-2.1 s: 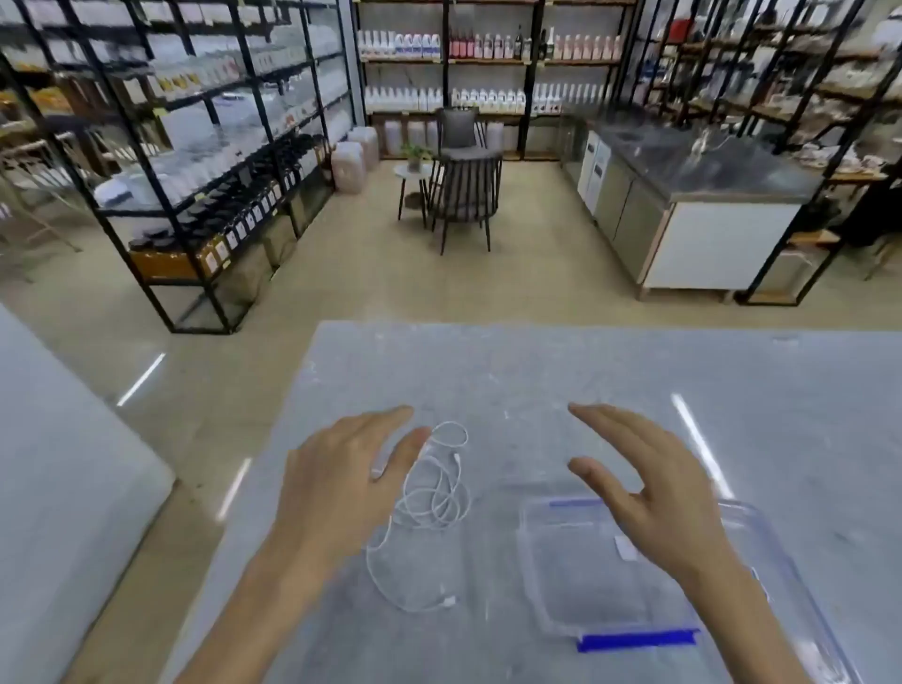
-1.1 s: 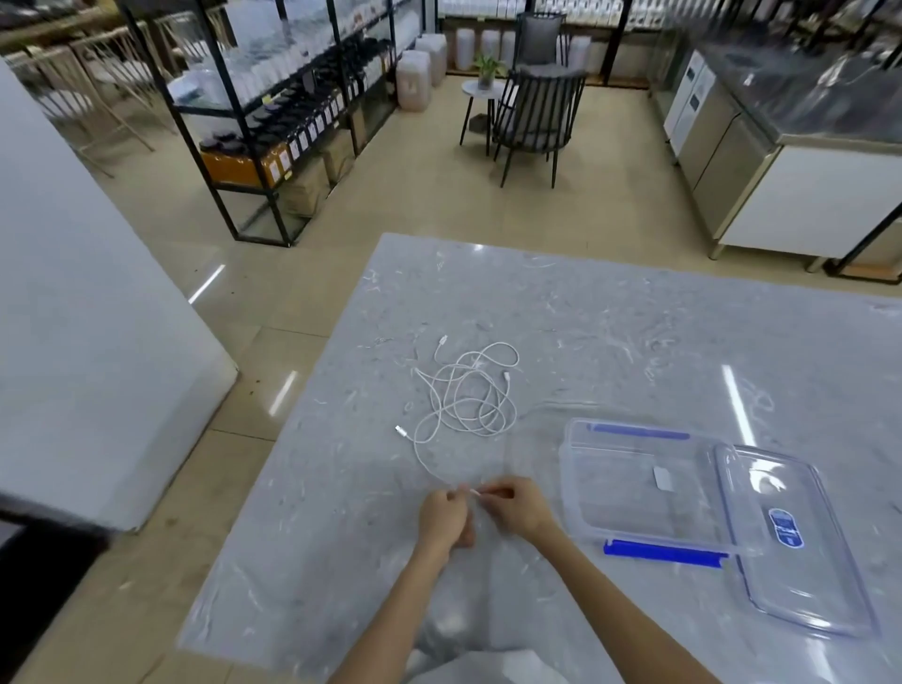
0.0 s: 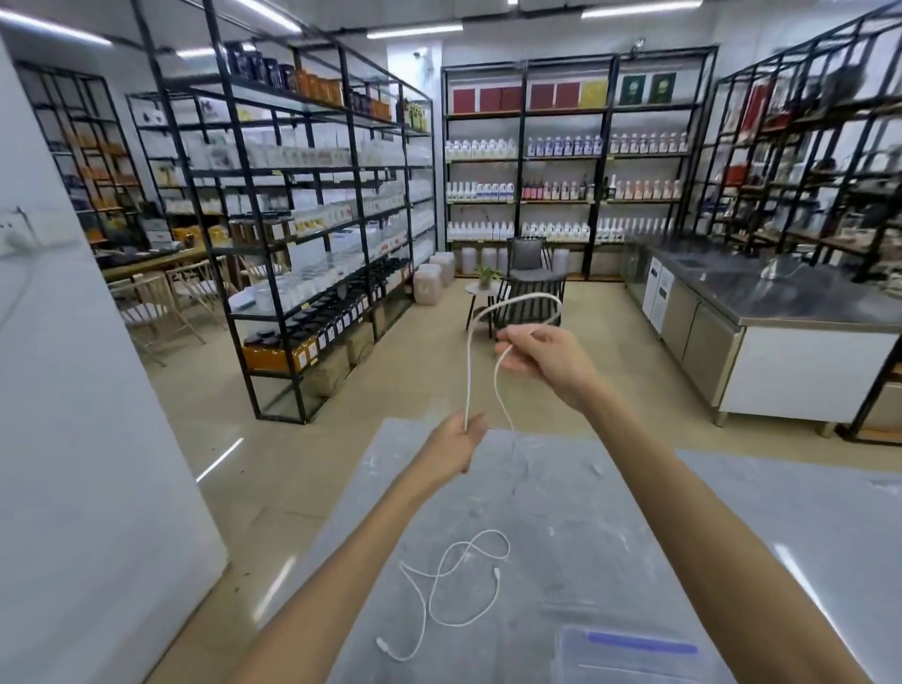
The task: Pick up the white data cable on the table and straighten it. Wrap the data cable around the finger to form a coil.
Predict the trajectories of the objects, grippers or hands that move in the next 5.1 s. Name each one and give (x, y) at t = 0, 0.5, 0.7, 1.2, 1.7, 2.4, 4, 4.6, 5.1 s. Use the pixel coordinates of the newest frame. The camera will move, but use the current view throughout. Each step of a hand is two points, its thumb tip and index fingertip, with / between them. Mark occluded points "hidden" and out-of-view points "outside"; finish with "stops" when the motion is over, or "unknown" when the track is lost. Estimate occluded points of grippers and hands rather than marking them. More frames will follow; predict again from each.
white data cable: (510, 300) (520, 341) (497, 340) (521, 348) (500, 311) (528, 316) (602, 396) (571, 423) (586, 399)
left hand: (483, 418)/(488, 415) (471, 421)/(489, 426) (496, 374)/(495, 380) (518, 357)/(512, 354) (494, 294)/(501, 293) (533, 303)/(536, 306) (599, 351)/(629, 370) (599, 350)/(613, 417) (571, 316)/(650, 437)
right hand: (509, 334)/(499, 339) (538, 303)/(525, 307) (515, 304)/(501, 312) (496, 395)/(484, 386) (516, 505)/(507, 486) (467, 557)/(466, 574) (564, 358)/(544, 346) (581, 430)/(579, 437) (579, 340)/(592, 342)

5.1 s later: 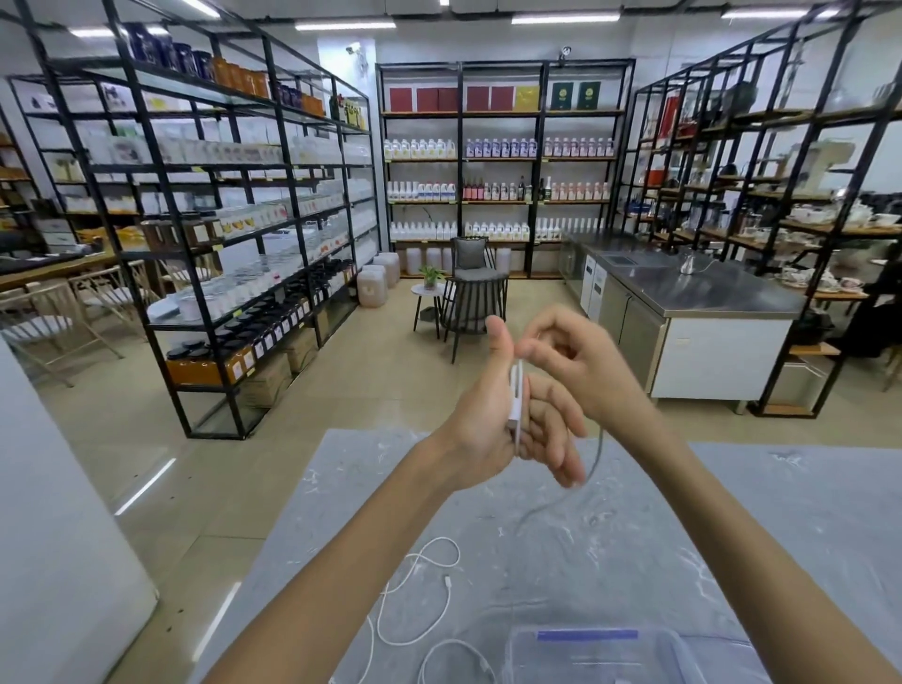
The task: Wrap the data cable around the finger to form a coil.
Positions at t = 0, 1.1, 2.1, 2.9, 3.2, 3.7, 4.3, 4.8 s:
white data cable: (517, 409) (487, 357) (455, 371) (448, 366) (498, 428) (452, 371) (490, 410) (487, 446)
left hand: (502, 322)/(581, 443) (454, 273)/(561, 309) (449, 295)/(501, 331) (414, 293)/(502, 335) (486, 359)/(569, 421) (417, 299)/(512, 341) (467, 325)/(577, 397) (475, 370)/(559, 433)
right hand: (512, 346)/(525, 347) (498, 392)/(495, 431) (456, 489)/(446, 503) (471, 471)/(457, 493) (516, 363)/(518, 363) (454, 465)/(432, 470) (506, 395)/(506, 401) (515, 433)/(510, 448)

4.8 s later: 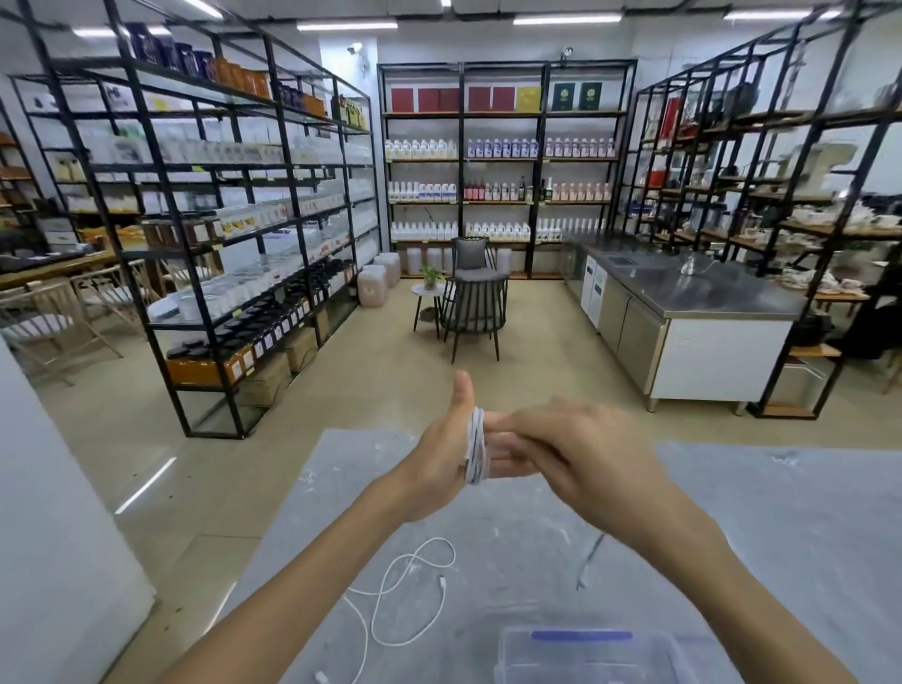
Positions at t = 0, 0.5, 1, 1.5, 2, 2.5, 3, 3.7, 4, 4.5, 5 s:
white data cable: (476, 447) (456, 378) (491, 490) (459, 460) (503, 426) (460, 442) (466, 488) (473, 456) (470, 474) (451, 470) (511, 435)
left hand: (464, 371)/(549, 434) (421, 308)/(507, 338) (500, 398)/(565, 494) (428, 344)/(478, 398) (482, 348)/(584, 420) (452, 369)/(525, 409) (505, 408)/(507, 517) (525, 515)/(509, 518) (530, 523)/(518, 526) (470, 406)/(470, 486) (499, 390)/(519, 475)
right hand: (503, 434)/(498, 449) (455, 454)/(443, 469) (519, 349)/(499, 351) (442, 508)/(408, 518) (489, 381)/(502, 410) (472, 452)/(476, 454) (483, 438)/(442, 430) (482, 445)/(477, 454) (478, 466)/(478, 466) (474, 436)/(473, 457) (532, 425)/(505, 425)

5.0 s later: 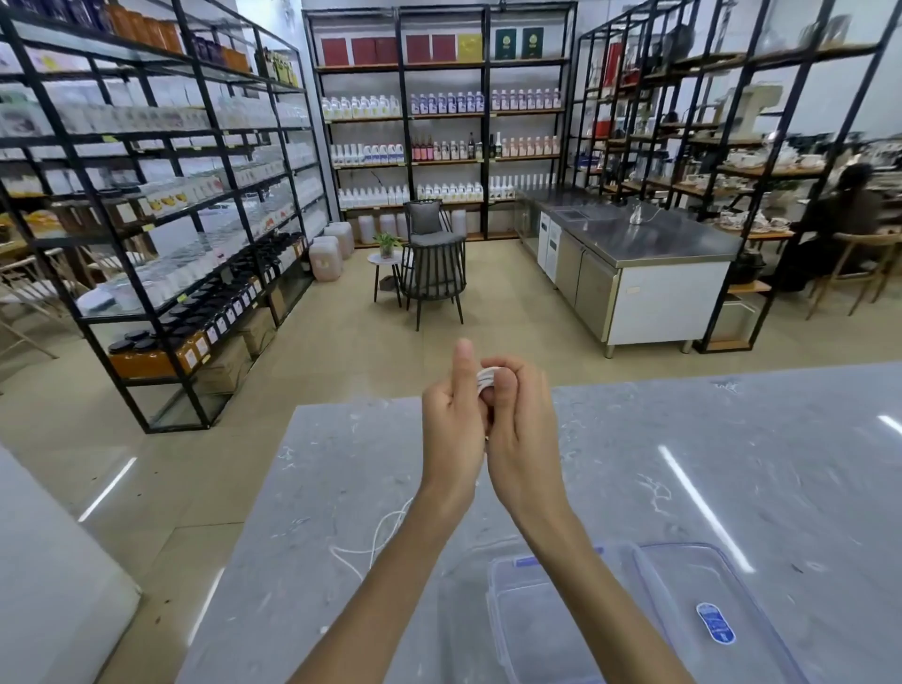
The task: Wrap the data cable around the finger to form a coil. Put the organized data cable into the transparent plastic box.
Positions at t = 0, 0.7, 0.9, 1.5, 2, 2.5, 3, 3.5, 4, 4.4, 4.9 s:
white data cable: (486, 381) (561, 391) (579, 378) (597, 390) (607, 405) (613, 396) (609, 397) (601, 400) (641, 399) (623, 384) (626, 373)
left hand: (471, 340)/(497, 416) (552, 398)/(564, 389) (547, 373)/(575, 371) (596, 374)/(618, 368) (583, 378)/(599, 380) (594, 378)/(613, 355) (575, 381)/(610, 370) (576, 376)/(602, 380) (622, 378)/(647, 370) (594, 365)/(625, 360) (611, 367)/(625, 353)
right hand: (504, 370)/(479, 373) (577, 345)/(560, 361) (599, 336)/(574, 346) (611, 357)/(590, 353) (608, 370)/(597, 373) (627, 379)/(607, 356) (627, 388)/(623, 345) (615, 387)/(605, 360) (664, 357)/(663, 352) (647, 356)/(647, 348) (663, 351)/(664, 349)

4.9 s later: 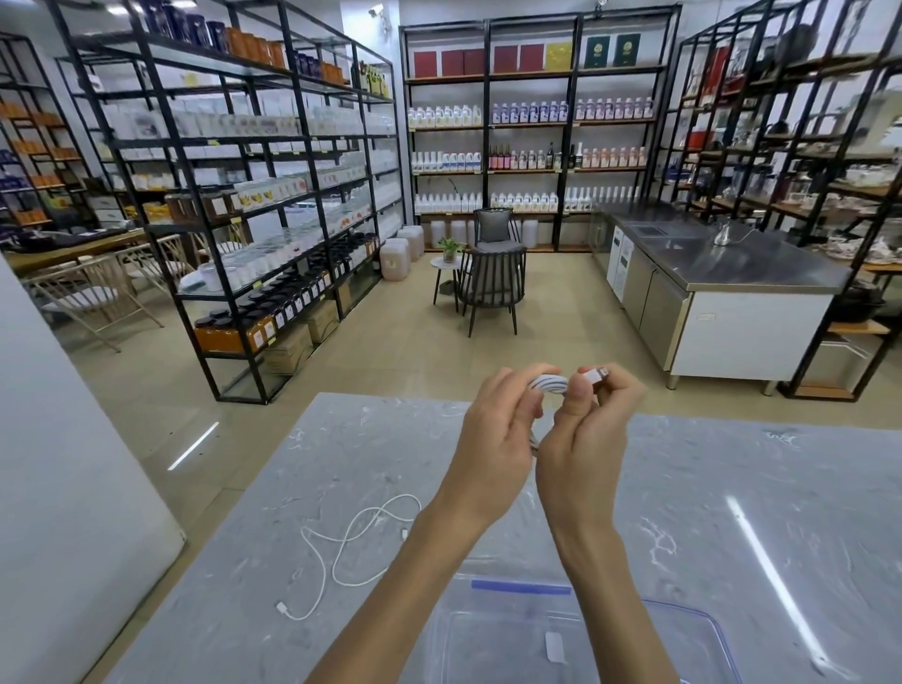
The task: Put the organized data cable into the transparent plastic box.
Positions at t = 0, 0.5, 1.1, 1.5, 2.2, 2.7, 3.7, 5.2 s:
white data cable: (547, 395) (539, 415) (533, 415) (540, 427) (539, 435) (531, 444) (533, 460) (487, 635)
left hand: (535, 386)/(559, 373) (497, 373)/(508, 377) (542, 413)/(550, 419) (526, 420)/(550, 421) (524, 456)/(522, 459) (519, 468)/(517, 481) (531, 495)/(535, 505) (439, 659)/(435, 618)
right hand: (584, 374)/(584, 372) (562, 394)/(564, 385) (567, 386)/(560, 383) (563, 373)/(552, 373) (574, 388)/(567, 391) (559, 387)/(550, 392) (578, 409)/(571, 415) (501, 641)/(505, 638)

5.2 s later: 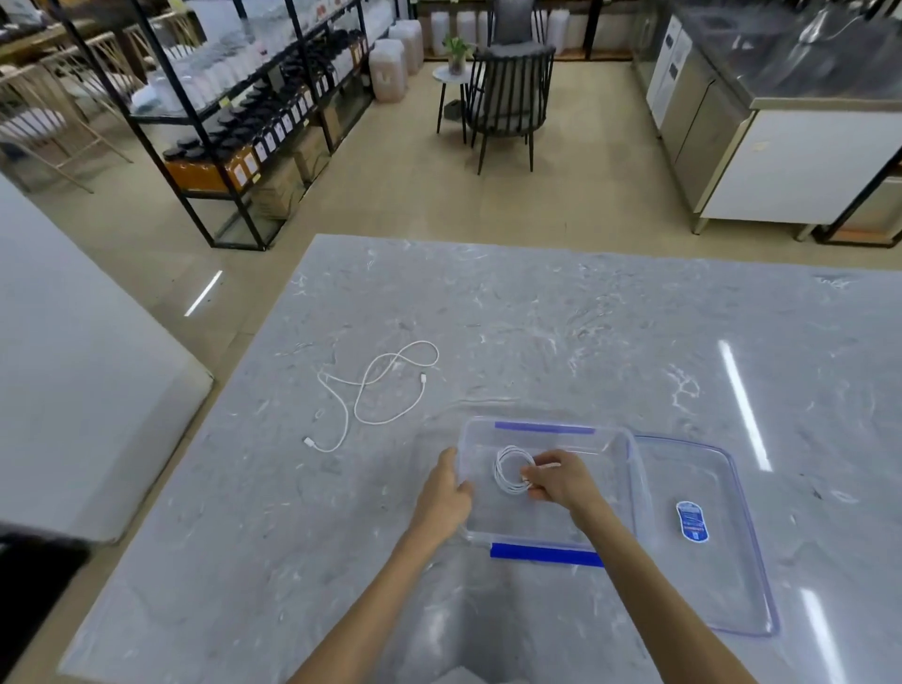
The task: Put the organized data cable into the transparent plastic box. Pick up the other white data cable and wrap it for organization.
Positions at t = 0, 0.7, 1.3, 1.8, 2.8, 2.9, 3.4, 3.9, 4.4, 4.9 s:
white data cable: (513, 470) (488, 465) (487, 461) hidden hidden hidden hidden hidden hidden hidden
white data cable: (371, 388) (371, 388) (371, 388) (355, 381) outside outside outside outside outside outside
left hand: (465, 487)/(460, 453) (465, 487)/(458, 449) (455, 469)/(447, 447) (315, 453)/(312, 433) outside outside outside outside outside outside
right hand: (523, 472)/(527, 469) (513, 458)/(512, 459) (535, 449)/(525, 450) (352, 423)/(332, 416) (509, 51)/(471, 84) outside outside outside outside/(693, 28) outside/(879, 35)

